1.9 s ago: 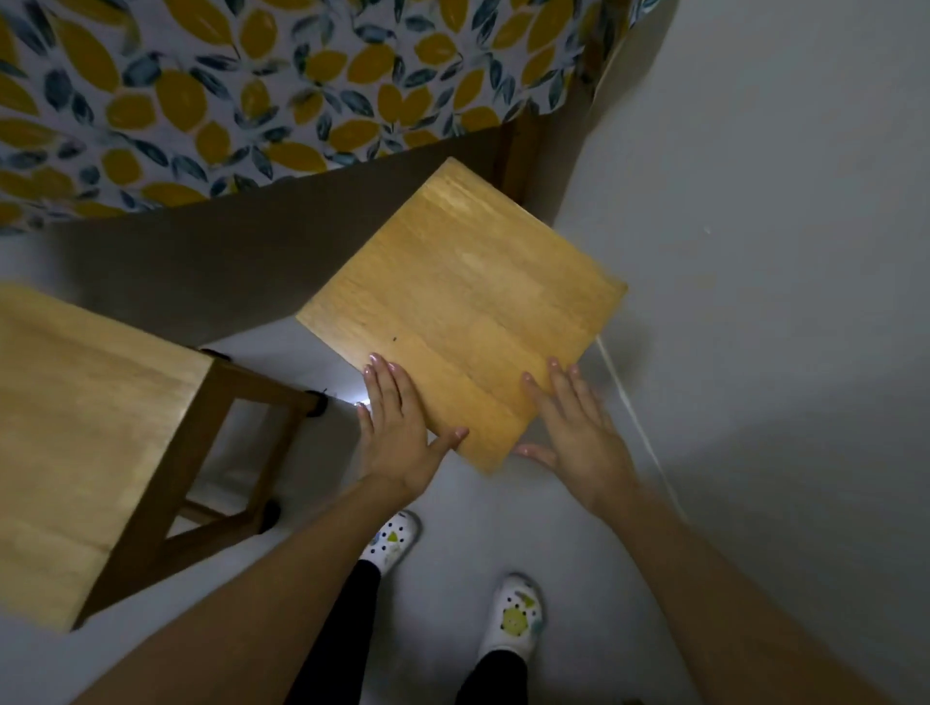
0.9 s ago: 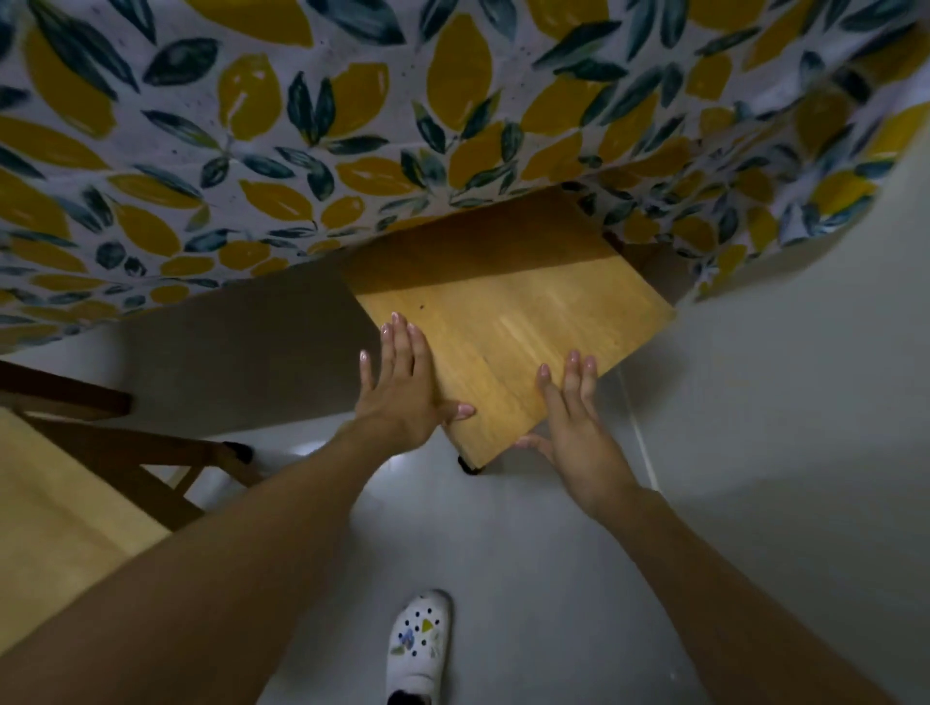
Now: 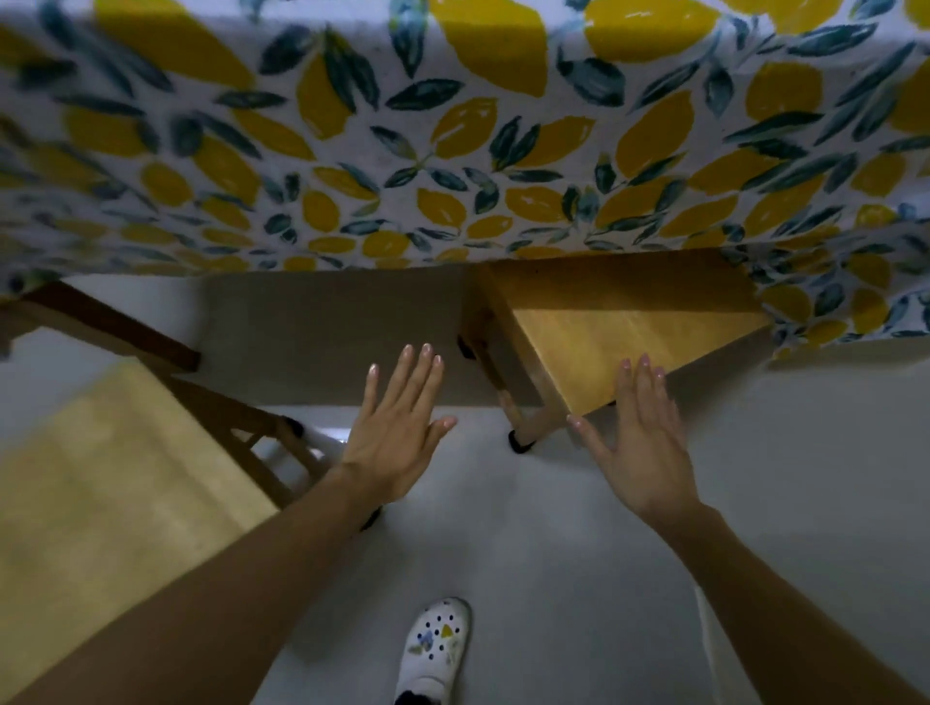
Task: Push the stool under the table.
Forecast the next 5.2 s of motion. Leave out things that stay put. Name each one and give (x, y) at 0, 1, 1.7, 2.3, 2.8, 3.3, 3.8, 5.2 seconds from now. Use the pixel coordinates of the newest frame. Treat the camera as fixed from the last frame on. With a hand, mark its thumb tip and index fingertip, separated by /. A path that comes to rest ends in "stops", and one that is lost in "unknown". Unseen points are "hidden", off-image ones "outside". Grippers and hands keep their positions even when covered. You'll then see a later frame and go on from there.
square wooden stool: (124, 509) (181, 506) (150, 416) (99, 303) outside outside hidden hidden
left hand: (452, 411)/(436, 354) outside (40, 590)/(36, 498) (109, 393)/(90, 331) outside unknown
right hand: (576, 415)/(629, 358) outside/(148, 624) (116, 528)/(193, 458) (156, 361)/(184, 296) outside/(61, 283) unknown

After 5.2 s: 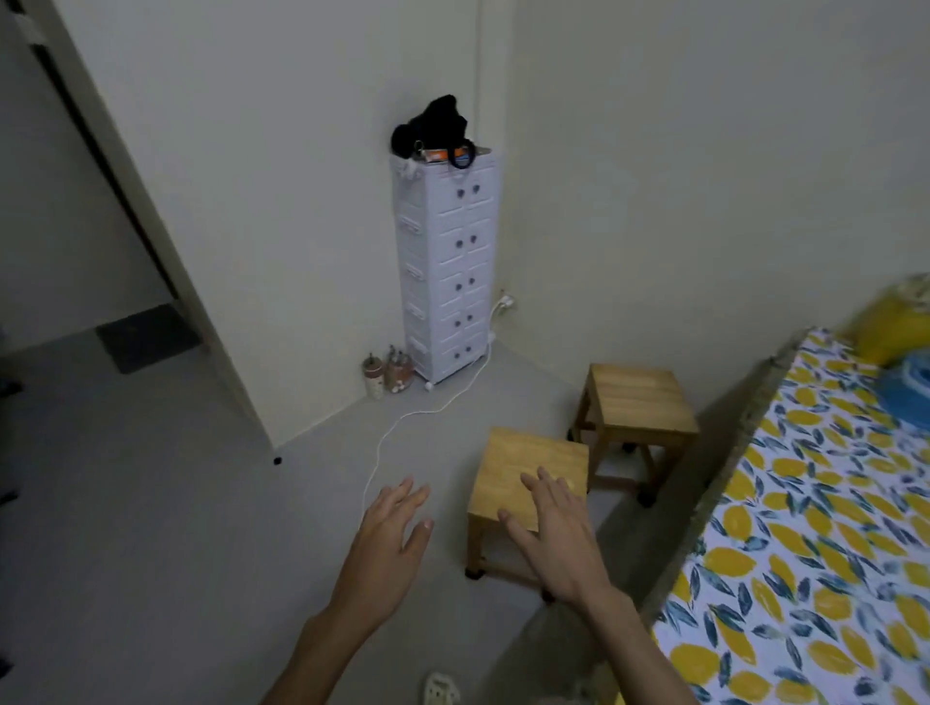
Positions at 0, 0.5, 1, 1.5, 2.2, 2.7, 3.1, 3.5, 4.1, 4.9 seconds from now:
square wooden stool: (639, 407) (639, 407) (639, 407) (639, 407) (640, 416) (680, 439) (725, 459) (723, 452) stops
square wooden stool: (526, 483) (526, 483) (526, 483) (526, 483) (526, 483) (526, 483) (526, 483) (526, 483) (526, 483) (540, 533)
left hand: (427, 514)/(426, 479) (449, 336)/(452, 318) (490, 281)/(501, 270) (564, 301)/(576, 295) (604, 371)/(619, 369) (635, 393)/(649, 390) (681, 417)/(691, 412) (676, 407)/(693, 407) (559, 417)/(580, 424) (517, 445)/(540, 452)
right hand: (504, 509)/(523, 470) (499, 337)/(522, 327) (524, 301)/(551, 303) (586, 322)/(610, 335) (598, 383)/(617, 399) (634, 402)/(657, 420) (684, 430)/(715, 440) (677, 418)/(705, 435) (550, 434)/(560, 460) (500, 456)/(506, 484)

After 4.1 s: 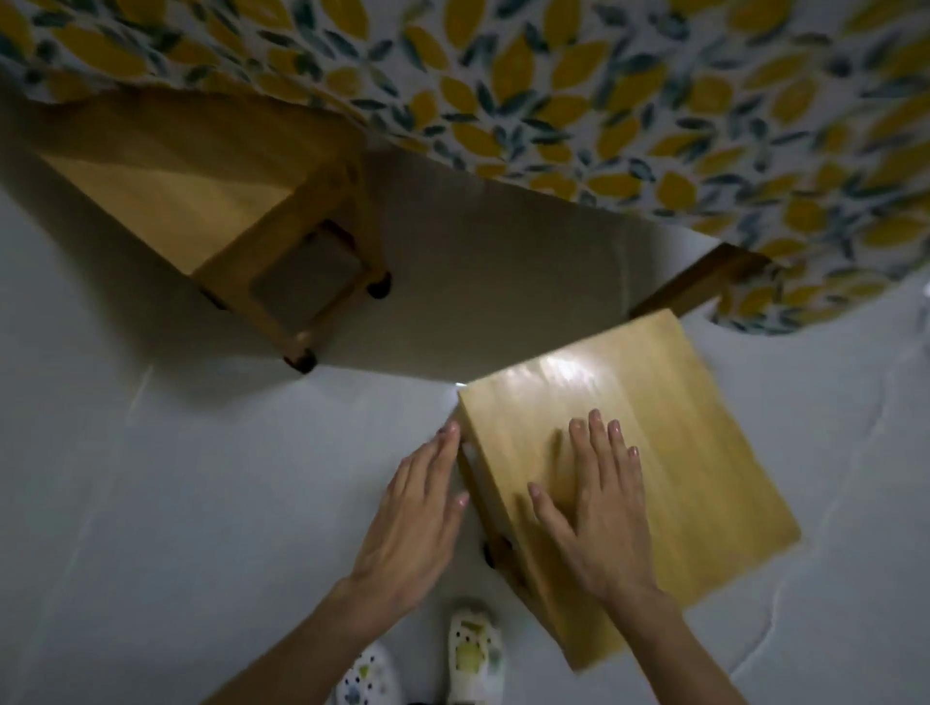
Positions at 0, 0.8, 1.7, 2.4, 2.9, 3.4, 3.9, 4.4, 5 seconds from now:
square wooden stool: (203, 182) (203, 182) (203, 182) (203, 182) (203, 182) (261, 187) (267, 205) (261, 237) (254, 205)
square wooden stool: (625, 472) (634, 449) (622, 198) (619, 202) (636, 306) stops
left hand: (465, 489)/(451, 422) (594, 549)/(552, 485) (589, 244)/(564, 199) (588, 231)/(570, 195) (235, 184)/(243, 154) (104, 196)/(111, 136) (114, 222)/(110, 164) (145, 287)/(135, 229) (139, 212)/(129, 146)
right hand: (534, 482)/(575, 419) (636, 570)/(677, 504) (632, 252)/(656, 219) (633, 237)/(663, 200) (329, 252)/(381, 219) (125, 227)/(180, 180) (141, 254)/(189, 201) (196, 305)/(217, 243) (180, 225)/(206, 175)

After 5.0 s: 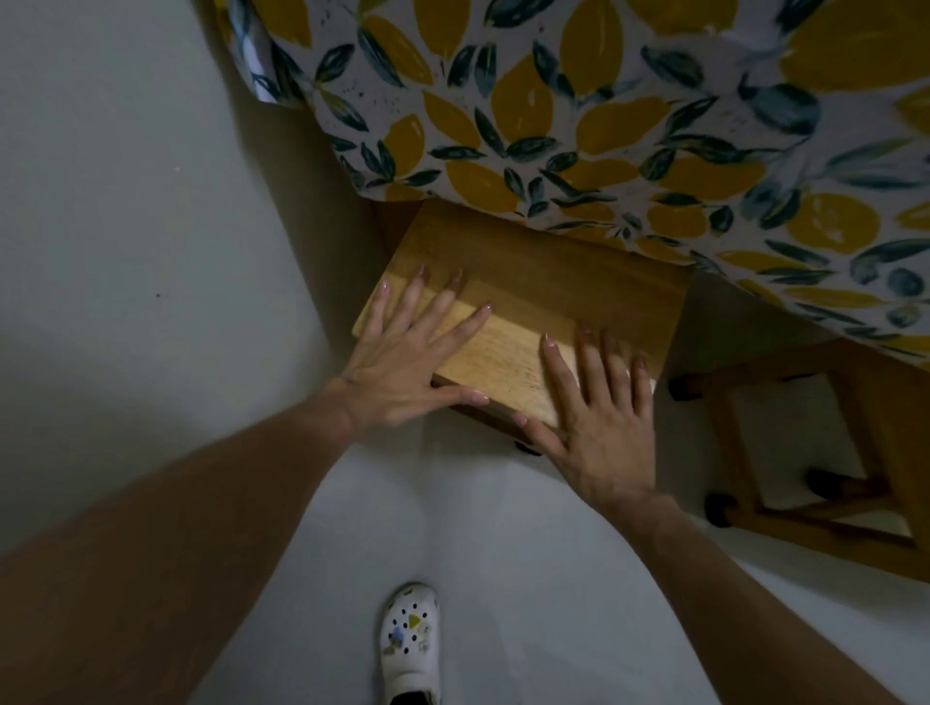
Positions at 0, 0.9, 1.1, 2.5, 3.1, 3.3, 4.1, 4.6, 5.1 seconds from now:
square wooden stool: (523, 313) (432, 321) stops
square wooden stool: (836, 451) (836, 451) (836, 451) outside outside outside outside outside outside
left hand: (487, 391)/(486, 297) (760, 468)/(748, 385) (907, 528)/(899, 446) outside outside outside outside outside outside
right hand: (523, 410)/(555, 340) (840, 515)/(913, 464) outside outside outside outside outside outside outside

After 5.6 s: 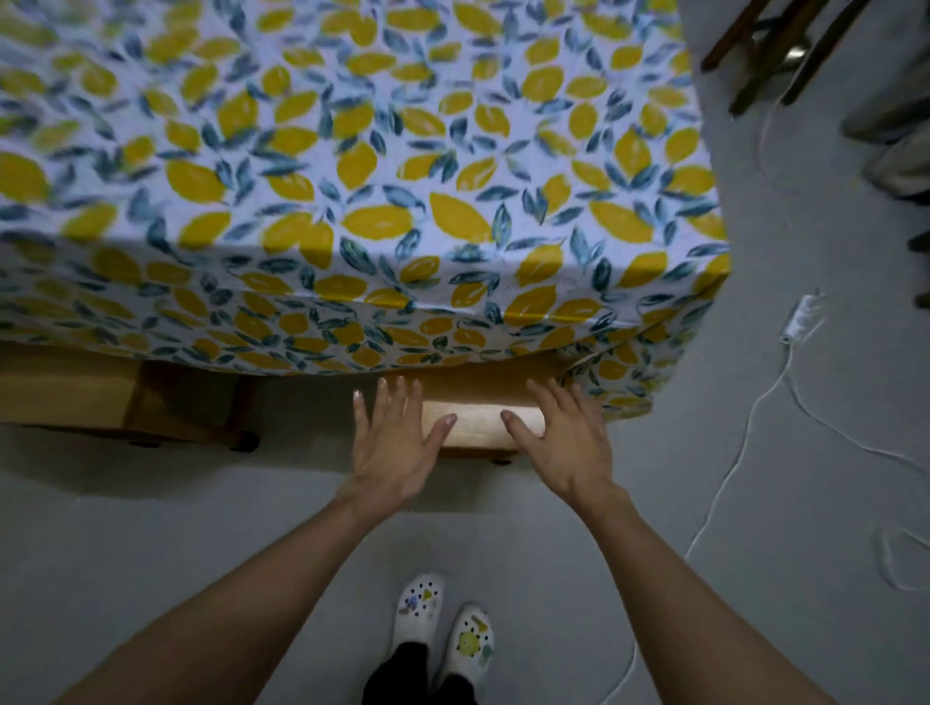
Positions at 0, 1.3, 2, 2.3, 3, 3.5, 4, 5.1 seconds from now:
square wooden stool: hidden hidden (218, 40) (218, 40) (218, 40) (218, 40) (218, 40) (199, 22)
left hand: (449, 410)/(414, 374) outside outside outside outside outside outside outside/(228, 13)
right hand: (507, 408)/(532, 374) outside outside outside outside outside outside (245, 17)/(211, 28)

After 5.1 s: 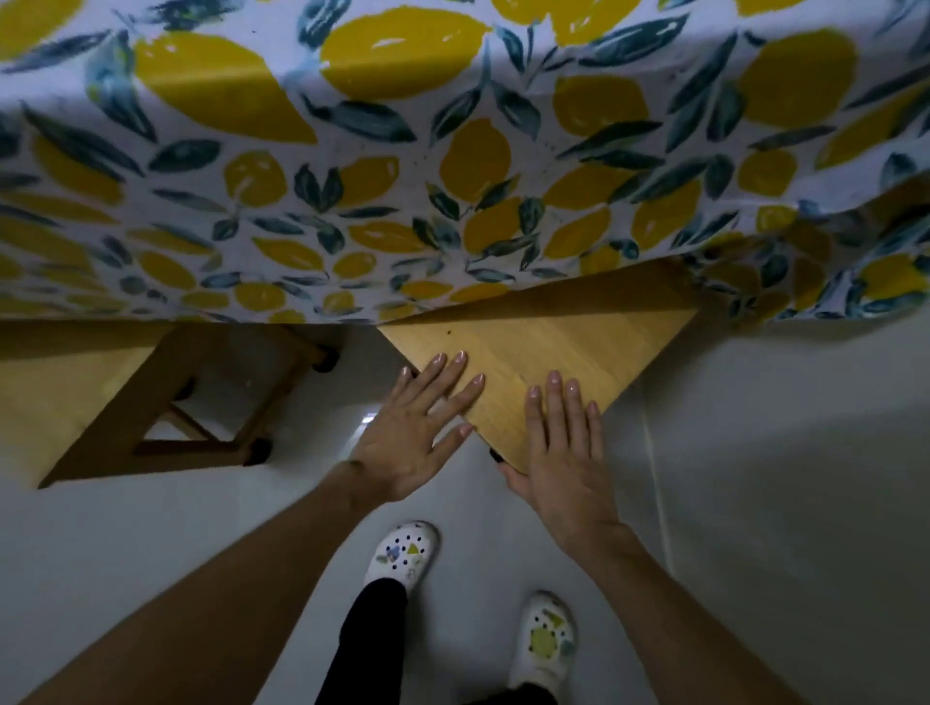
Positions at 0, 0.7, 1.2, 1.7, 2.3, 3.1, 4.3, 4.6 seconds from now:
square wooden stool: (538, 349) (508, 437) (523, 405) (570, 336) (567, 326) (623, 319) stops
square wooden stool: (94, 392) (94, 392) (94, 392) (94, 392) (94, 392) (94, 392) (74, 398) (53, 407)
left hand: (467, 423)/(479, 374) (472, 570)/(449, 492) (478, 522)/(461, 452) (532, 434)/(515, 371) (522, 404)/(510, 341) (267, 422)/(267, 370) outside outside
right hand: (503, 472)/(543, 395) (543, 584)/(570, 481) (562, 518)/(585, 435) (614, 425)/(625, 349) (598, 401)/(617, 325) (351, 437)/(404, 373) (79, 518)/(55, 442) (22, 540)/(52, 452)

